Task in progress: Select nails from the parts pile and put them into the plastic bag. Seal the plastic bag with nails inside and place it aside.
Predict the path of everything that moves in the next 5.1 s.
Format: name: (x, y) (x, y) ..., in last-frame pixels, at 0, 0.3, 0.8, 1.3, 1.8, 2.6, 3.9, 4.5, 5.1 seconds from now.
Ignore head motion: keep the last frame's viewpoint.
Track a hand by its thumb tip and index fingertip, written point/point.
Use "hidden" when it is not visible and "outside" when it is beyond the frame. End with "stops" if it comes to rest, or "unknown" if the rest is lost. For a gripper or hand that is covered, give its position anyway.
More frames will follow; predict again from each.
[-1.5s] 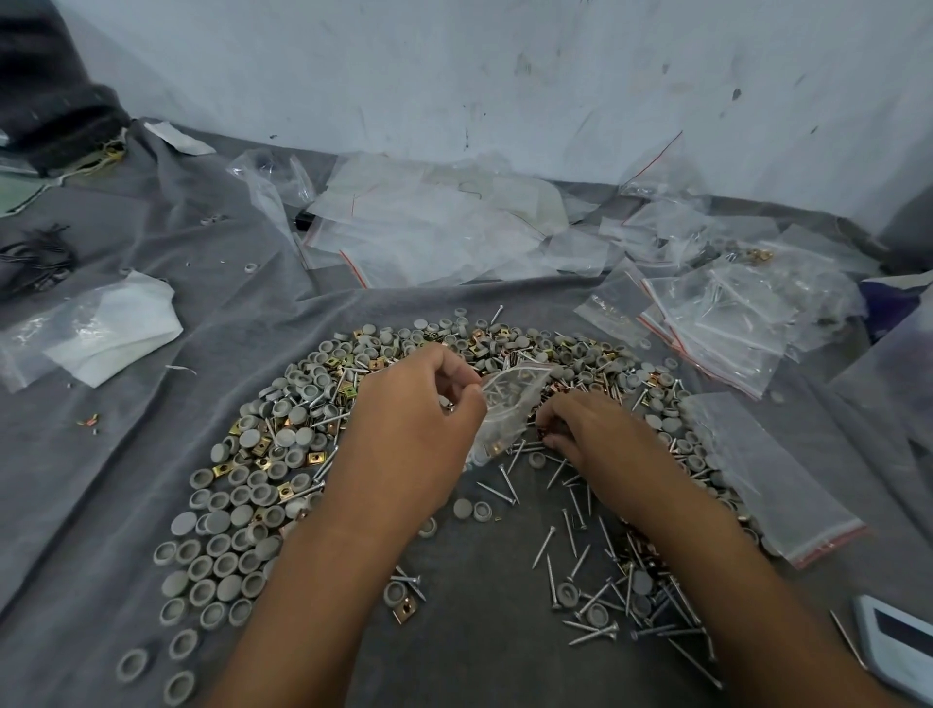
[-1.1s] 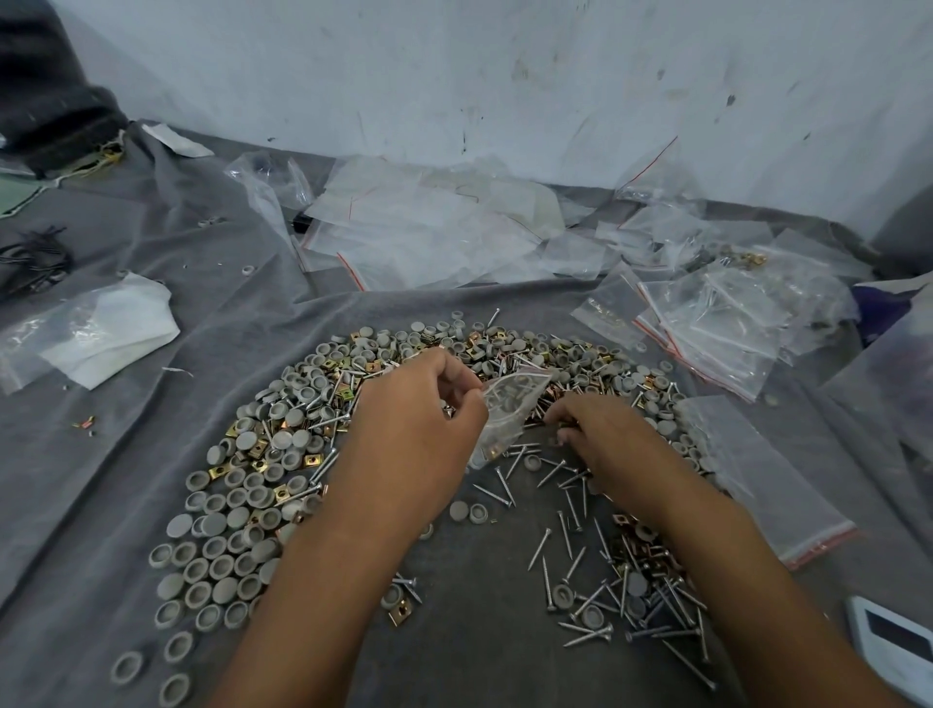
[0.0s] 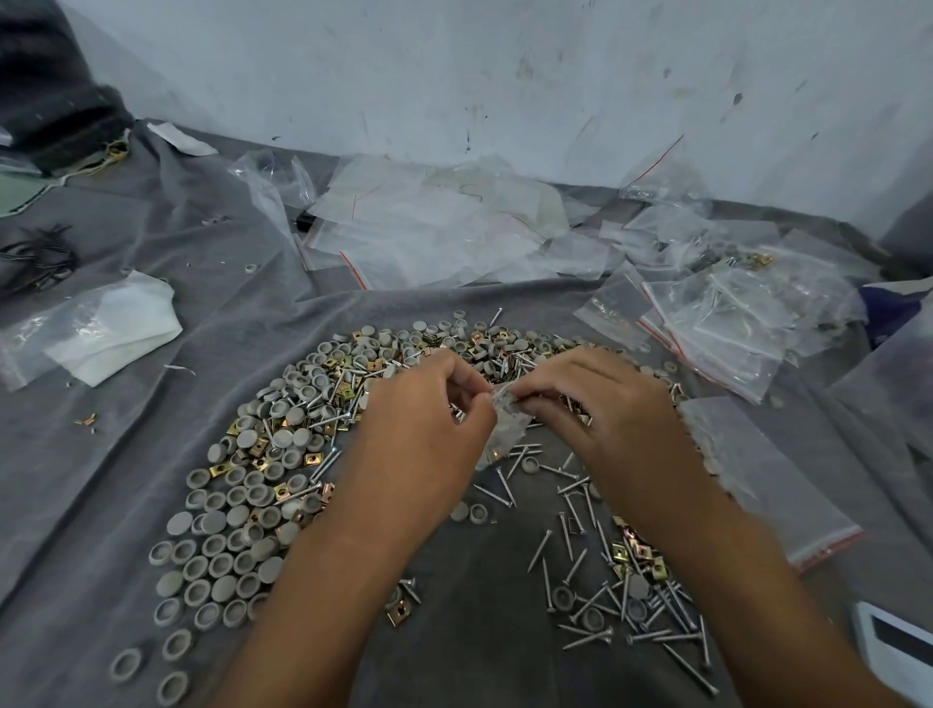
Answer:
small clear zip bag of nails and parts: (503, 423) (503, 413) (480, 391) (481, 393) (491, 404) (495, 416) (497, 400) (494, 433) (522, 415)
gold square nut: hidden (497, 445) (486, 427) (485, 427) (490, 436) (494, 443) (486, 422) hidden hidden
gold square nut: hidden hidden hidden hidden (566, 332) hidden (528, 412) stops
left hand: (491, 391)/(487, 396) (480, 385)/(481, 392) (447, 360)/(448, 370) (447, 360)/(450, 369) (461, 372)/(462, 380) (480, 378)/(479, 384) (485, 354)/(463, 324) (522, 371)/(496, 327) (494, 366)/(450, 342)
right hand: (525, 398)/(517, 387) (579, 348)/(570, 341) (518, 418)/(513, 395) (515, 407)/(509, 393) (571, 323)/(560, 332) (500, 382)/(500, 361) (558, 343)/(551, 355) (518, 367)/(515, 377) (581, 349)/(569, 356)

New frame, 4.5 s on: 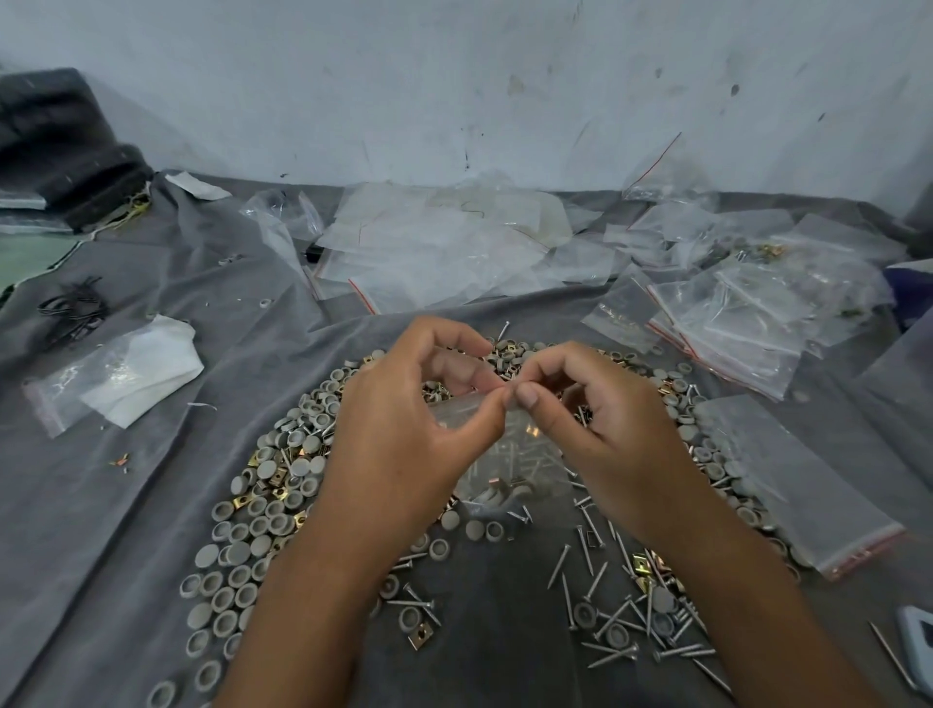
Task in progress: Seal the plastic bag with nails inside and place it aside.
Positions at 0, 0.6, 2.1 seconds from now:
small clear zip bag of nails and parts: (504, 450) (531, 430) (764, 298)
left hand: (518, 391)/(488, 349) (491, 387)/(444, 367) (502, 417)/(485, 372)
right hand: (516, 386)/(513, 395) (575, 364)/(565, 371) (763, 204)/(761, 206)

